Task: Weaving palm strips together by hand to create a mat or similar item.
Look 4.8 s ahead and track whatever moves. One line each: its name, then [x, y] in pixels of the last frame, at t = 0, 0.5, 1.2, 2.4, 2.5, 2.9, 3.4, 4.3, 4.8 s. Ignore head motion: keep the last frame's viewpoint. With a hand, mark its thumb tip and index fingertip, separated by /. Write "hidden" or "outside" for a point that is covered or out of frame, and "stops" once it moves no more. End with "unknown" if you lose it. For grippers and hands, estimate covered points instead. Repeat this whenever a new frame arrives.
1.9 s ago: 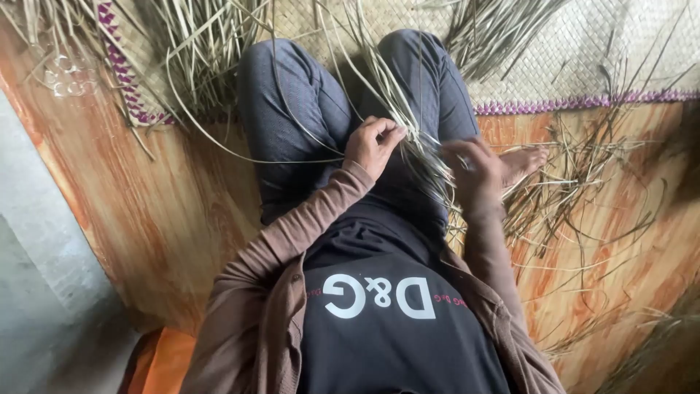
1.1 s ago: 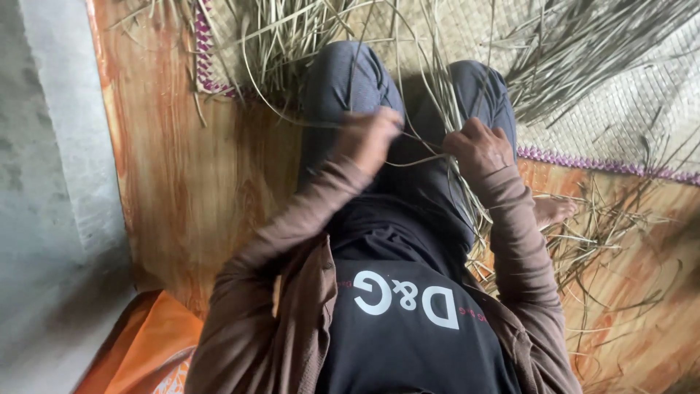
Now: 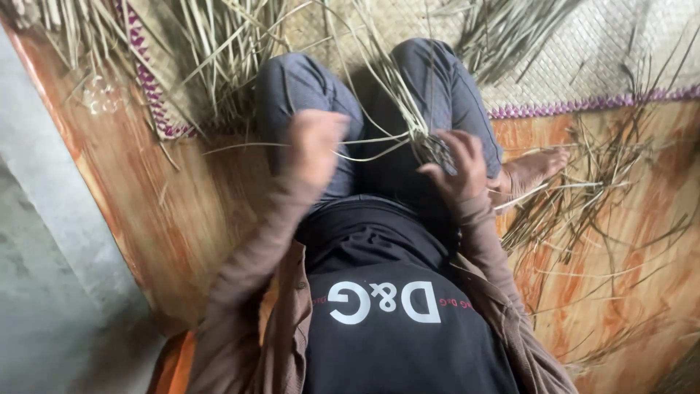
partly woven bundle of palm strips: [422, 140] [422, 143] [414, 146] [410, 153] [408, 154] [411, 153] [415, 153] [423, 154] [418, 149]
left hand: [342, 120]/[348, 121] [412, 143]/[392, 159] [410, 149]/[398, 154] [408, 144]/[400, 143] [403, 141]/[395, 141] [404, 140]/[403, 141] [414, 150]/[406, 152] [416, 154]/[410, 150] [413, 151]/[406, 145]
right hand: [413, 170]/[437, 131] [436, 164]/[429, 149] [422, 158]/[424, 145] [424, 152]/[425, 152] [424, 152]/[426, 152] [420, 157]/[428, 157] [430, 141]/[439, 144] [443, 141]/[440, 143] [425, 156]/[427, 152]

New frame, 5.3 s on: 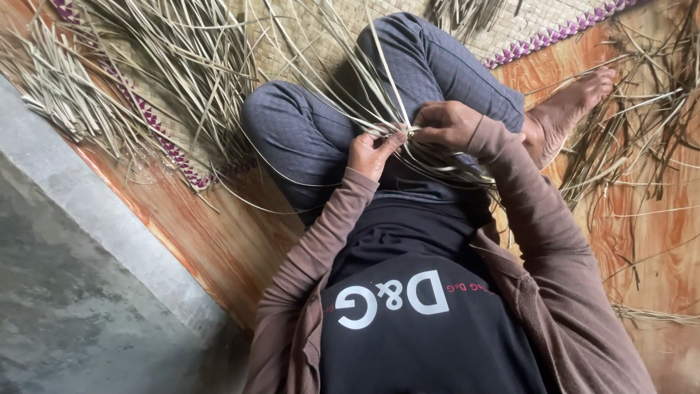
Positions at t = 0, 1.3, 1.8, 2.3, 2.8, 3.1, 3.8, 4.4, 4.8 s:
left hand: [407, 137]/[403, 129] [412, 129]/[407, 126] [346, 112]/[356, 106] [384, 123]/[394, 136] [325, 7]/outside [338, 37]/[299, 40] [395, 119]/[389, 125] [399, 126]/[390, 138] [396, 113]/[392, 110]
right hand: [418, 140]/[420, 136] [410, 141]/[410, 156] [420, 121]/[413, 145] [420, 127]/[419, 155] [424, 134]/[421, 152] [427, 123]/[421, 145] [419, 112]/[427, 144] [408, 128]/[419, 148] [409, 128]/[418, 148]

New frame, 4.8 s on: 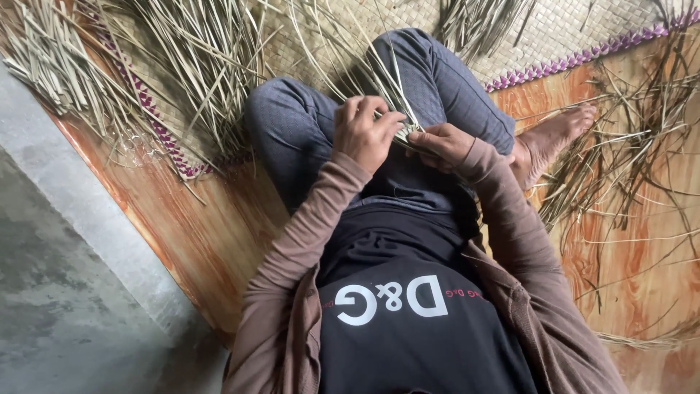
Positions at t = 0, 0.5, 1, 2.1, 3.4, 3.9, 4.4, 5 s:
left hand: [402, 119]/[399, 116] [413, 120]/[397, 122] [377, 137]/[371, 136] [382, 126]/[370, 130] [407, 132]/[399, 130] [406, 130]/[401, 129] stops
right hand: [412, 135]/[417, 156] [415, 126]/[424, 156] [417, 118]/[425, 146] [418, 117]/[433, 127] [410, 123]/[412, 117] [413, 124]/[414, 117] [411, 126]/[412, 117] [413, 122]/[414, 112]

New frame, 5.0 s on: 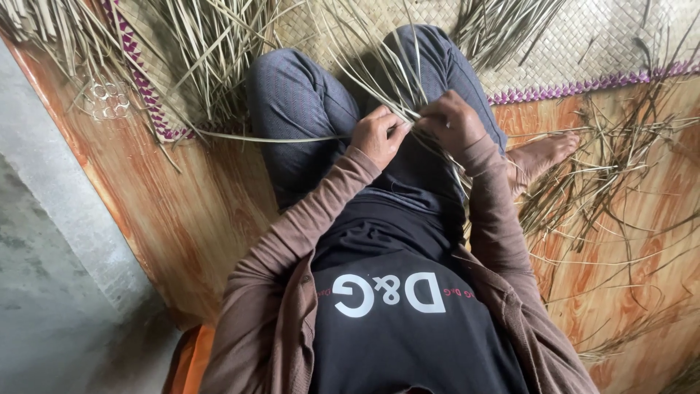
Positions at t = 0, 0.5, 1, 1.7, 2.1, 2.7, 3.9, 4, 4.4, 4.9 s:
partly woven bundle of palm strips: [413, 121] [410, 120] [409, 115] [419, 126] [421, 125] stops
left hand: [409, 126]/[401, 132] [411, 129]/[402, 129] [410, 126]/[409, 128] [413, 127]/[411, 126] [411, 129]/[408, 127] [413, 130]/[411, 126] stops
right hand: [418, 124]/[421, 114] [391, 122]/[395, 112] [403, 126]/[407, 117] [415, 143]/[416, 146] [425, 133]/[430, 128] [424, 143]/[430, 133] [428, 137]/[432, 131] [426, 133]/[435, 129] [420, 146]/[430, 142] [415, 148]/[418, 141]

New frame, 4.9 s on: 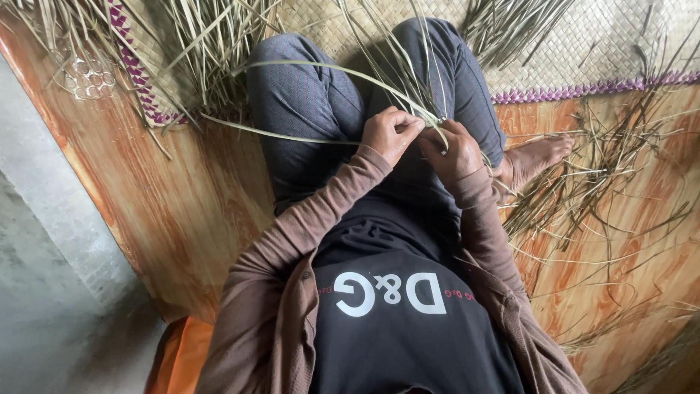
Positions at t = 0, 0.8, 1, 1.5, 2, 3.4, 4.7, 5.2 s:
right hand: [419, 147]/[422, 141] [440, 120]/[432, 119] [433, 130]/[427, 126] [419, 118]/[434, 119] [422, 128]/[430, 122] [423, 145]/[421, 150] [424, 144]/[435, 142] [431, 126]/[427, 123]

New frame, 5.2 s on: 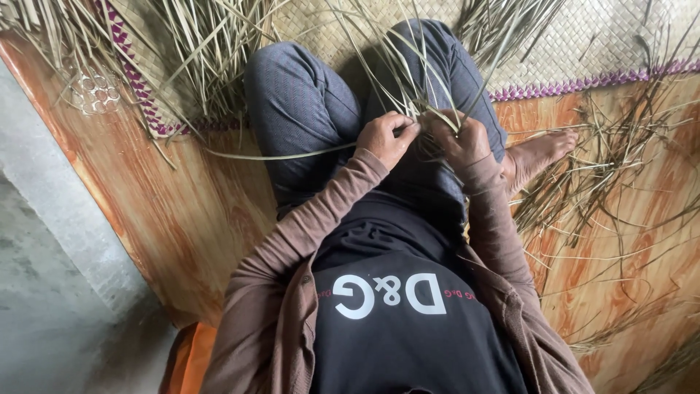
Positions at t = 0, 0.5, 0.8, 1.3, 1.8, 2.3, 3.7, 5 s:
partly woven bundle of palm strips: [423, 120] [427, 128] [421, 123] [419, 117] [426, 129] stops
right hand: [428, 124]/[424, 122] [442, 119]/[443, 115] [423, 124]/[430, 117] [409, 117]/[416, 111] [429, 147]/[441, 144] [457, 157]/[465, 153] [435, 135]/[445, 138] [457, 135]/[460, 137]

